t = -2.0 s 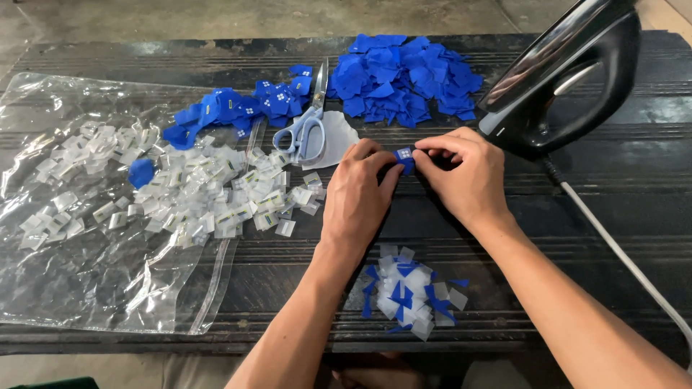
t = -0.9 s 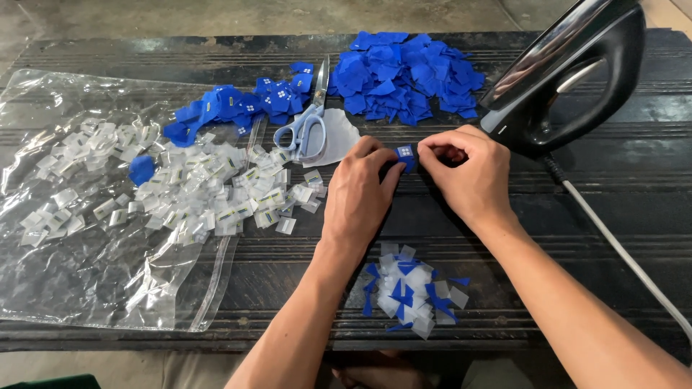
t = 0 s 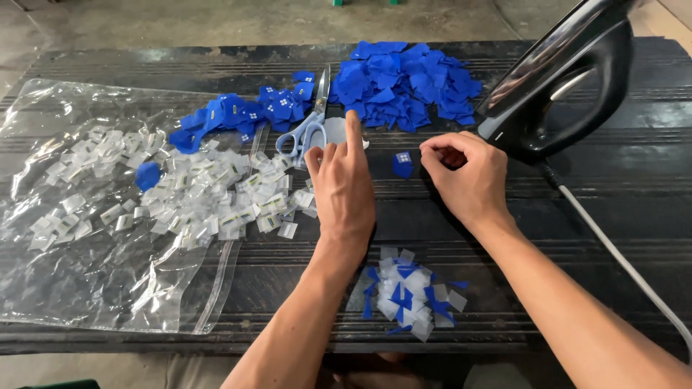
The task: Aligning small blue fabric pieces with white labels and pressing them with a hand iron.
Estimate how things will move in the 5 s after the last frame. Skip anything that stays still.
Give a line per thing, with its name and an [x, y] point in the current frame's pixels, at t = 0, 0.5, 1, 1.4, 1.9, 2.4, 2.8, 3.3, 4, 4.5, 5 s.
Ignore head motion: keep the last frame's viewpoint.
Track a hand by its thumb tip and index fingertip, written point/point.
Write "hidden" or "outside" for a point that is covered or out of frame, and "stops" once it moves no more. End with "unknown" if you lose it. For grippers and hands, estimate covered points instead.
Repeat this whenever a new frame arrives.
black clothes iron: [562, 85] [562, 85] [562, 85] [562, 85] [562, 85] [562, 85] [562, 85] [560, 68] [526, 159] [516, 161] [514, 159]
white paper sheet: [338, 133] [396, 147] [413, 158] [408, 163] stops
left hand: [343, 161]/[349, 113] [397, 170]/[425, 128] [412, 170]/[388, 125] [417, 181]/[387, 153] [406, 177]/[388, 152] [407, 179]/[386, 152] [409, 178]/[388, 150] [409, 178]/[387, 150] [414, 183]/[389, 150] stops
right hand: [425, 152]/[423, 150] [423, 133]/[408, 135] [431, 155]/[425, 144] [429, 156]/[425, 147] [419, 160]/[422, 149] [440, 151]/[437, 147] [607, 117]/[608, 147] [598, 77]/[585, 104] [477, 114]/[529, 128] [467, 138]/[519, 135] [466, 135]/[512, 132]

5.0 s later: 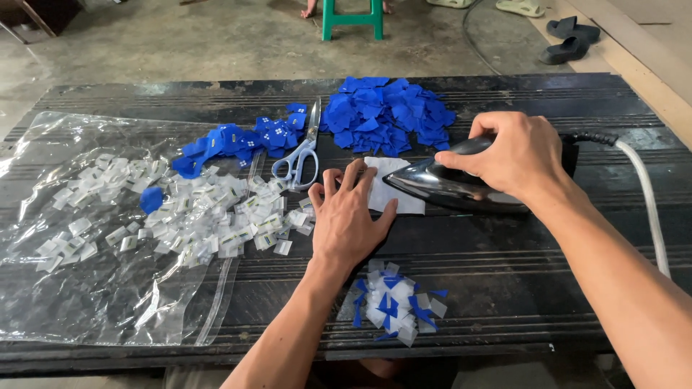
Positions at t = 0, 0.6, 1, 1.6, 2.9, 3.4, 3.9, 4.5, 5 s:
black clothes iron: [481, 180] [483, 183] [486, 184] [500, 117] [528, 120] stops
white paper sheet: [390, 188] [390, 187] [391, 188] [394, 185] [392, 184] [384, 173] [366, 169] [339, 169] [334, 164]
left hand: [394, 205]/[373, 174] [393, 205]/[371, 175] [394, 206]/[372, 175] [395, 201]/[374, 173] [401, 214]/[395, 204] [381, 189]/[379, 188] [350, 186]/[353, 189] [361, 189]/[334, 186] [372, 189]/[343, 175]
right hand: [439, 160]/[478, 158] [444, 161]/[483, 158] [448, 163]/[485, 160] [528, 71]/[542, 108] [429, 175]/[429, 174] [410, 192]/[400, 193] stops

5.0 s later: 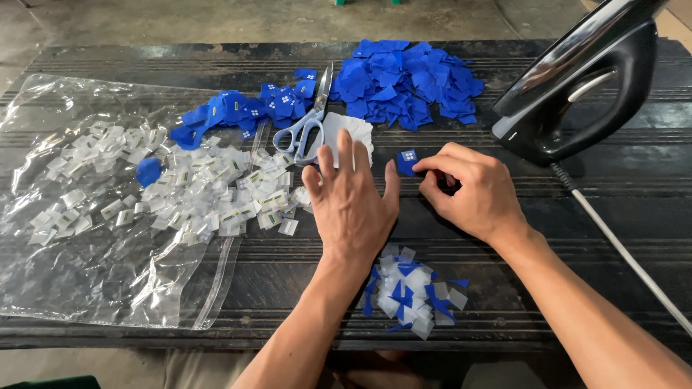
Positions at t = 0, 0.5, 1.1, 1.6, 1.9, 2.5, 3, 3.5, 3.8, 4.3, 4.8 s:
left hand: [390, 165]/[358, 149] [387, 168]/[357, 163] [388, 167]/[348, 146] [384, 168]/[345, 149] [383, 167]/[345, 153] [378, 164]/[345, 147] [404, 179]/[405, 172] [403, 169]/[405, 151] [406, 169]/[410, 142] [414, 161]/[414, 135] [406, 156]/[404, 135]
right hand: [428, 174]/[417, 170] [428, 172]/[416, 170] [428, 173]/[418, 169] [428, 173]/[417, 170] [427, 173]/[416, 171] [427, 173]/[417, 168] [417, 164]/[416, 156] [412, 171]/[414, 151] [414, 170]/[414, 152] [414, 163]/[414, 149] [409, 160]/[411, 142]

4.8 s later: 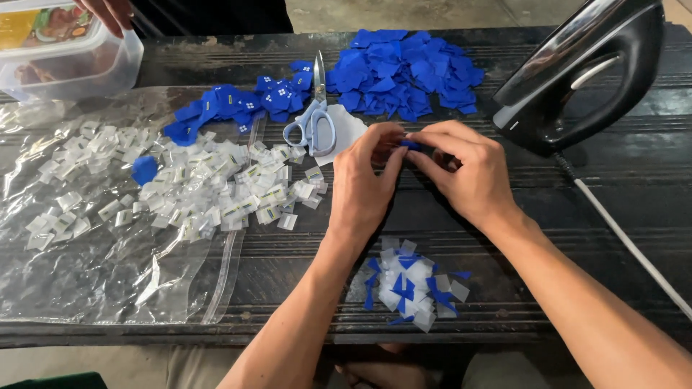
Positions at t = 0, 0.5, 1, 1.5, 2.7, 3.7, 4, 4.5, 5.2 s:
small translucent label film: hidden hidden [411, 143] [411, 138] [411, 142] [415, 165] [410, 199] [433, 258] [433, 268]
left hand: [405, 149]/[403, 127] [407, 152]/[401, 123] [402, 154]/[400, 124] [402, 153]/[397, 120] [402, 155]/[397, 121] [393, 152]/[390, 124] stops
right hand: [408, 153]/[410, 134] [413, 154]/[409, 136] [416, 150]/[415, 133] [417, 150]/[415, 139] [413, 148]/[414, 145] [419, 163]/[418, 157] [414, 197]/[413, 194] [437, 257]/[435, 247] [417, 191]/[419, 194]

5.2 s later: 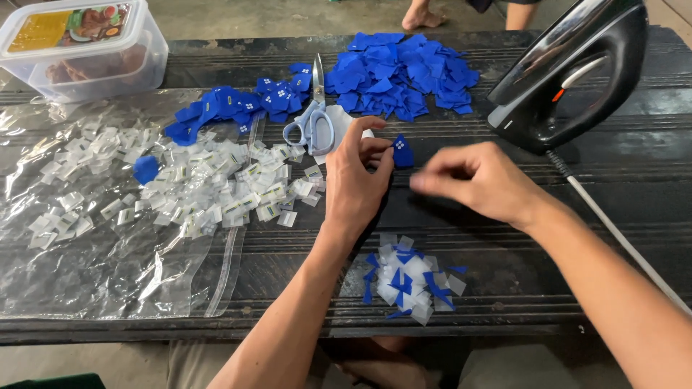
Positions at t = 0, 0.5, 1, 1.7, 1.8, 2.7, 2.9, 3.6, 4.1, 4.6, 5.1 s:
blue fabric piece with white logo: [402, 151] [388, 141] [343, 121] [284, 96] stops
plain blue fabric piece: hidden hidden hidden hidden hidden [398, 114] [401, 129] [404, 150] [400, 150] [398, 151] [404, 155]
left hand: [388, 152]/[385, 125] [382, 143]/[370, 118] [276, 83]/[252, 60] [369, 128]/[377, 115] [380, 147]/[387, 131] [390, 153]/[391, 142] [386, 157]/[390, 141] [385, 165]/[396, 156] [387, 172]/[398, 167] stops
right hand: [412, 187]/[414, 191] [391, 138]/[388, 118] [392, 127]/[384, 117] [405, 123]/[394, 114] [406, 122]/[404, 112] [407, 111]/[413, 114] [402, 137]/[409, 138] [418, 151]/[410, 144] [412, 151]/[415, 146] [409, 144]/[393, 132] [422, 147]/[408, 136]

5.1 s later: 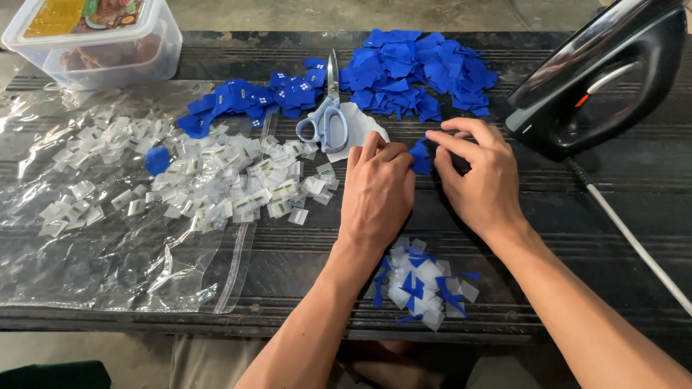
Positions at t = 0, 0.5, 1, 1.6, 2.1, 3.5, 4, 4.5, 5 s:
tiny blue fabric scrap: hidden hidden hidden hidden hidden [443, 149] [438, 150] [446, 145] [422, 254]
right hand: [440, 149]/[426, 137] [434, 154]/[421, 144] [422, 155]/[423, 153] [422, 155]/[424, 153] [434, 148]/[436, 151] [452, 143]/[446, 139] [438, 151]/[436, 147] [445, 144]/[448, 146] [426, 250]/[419, 245]

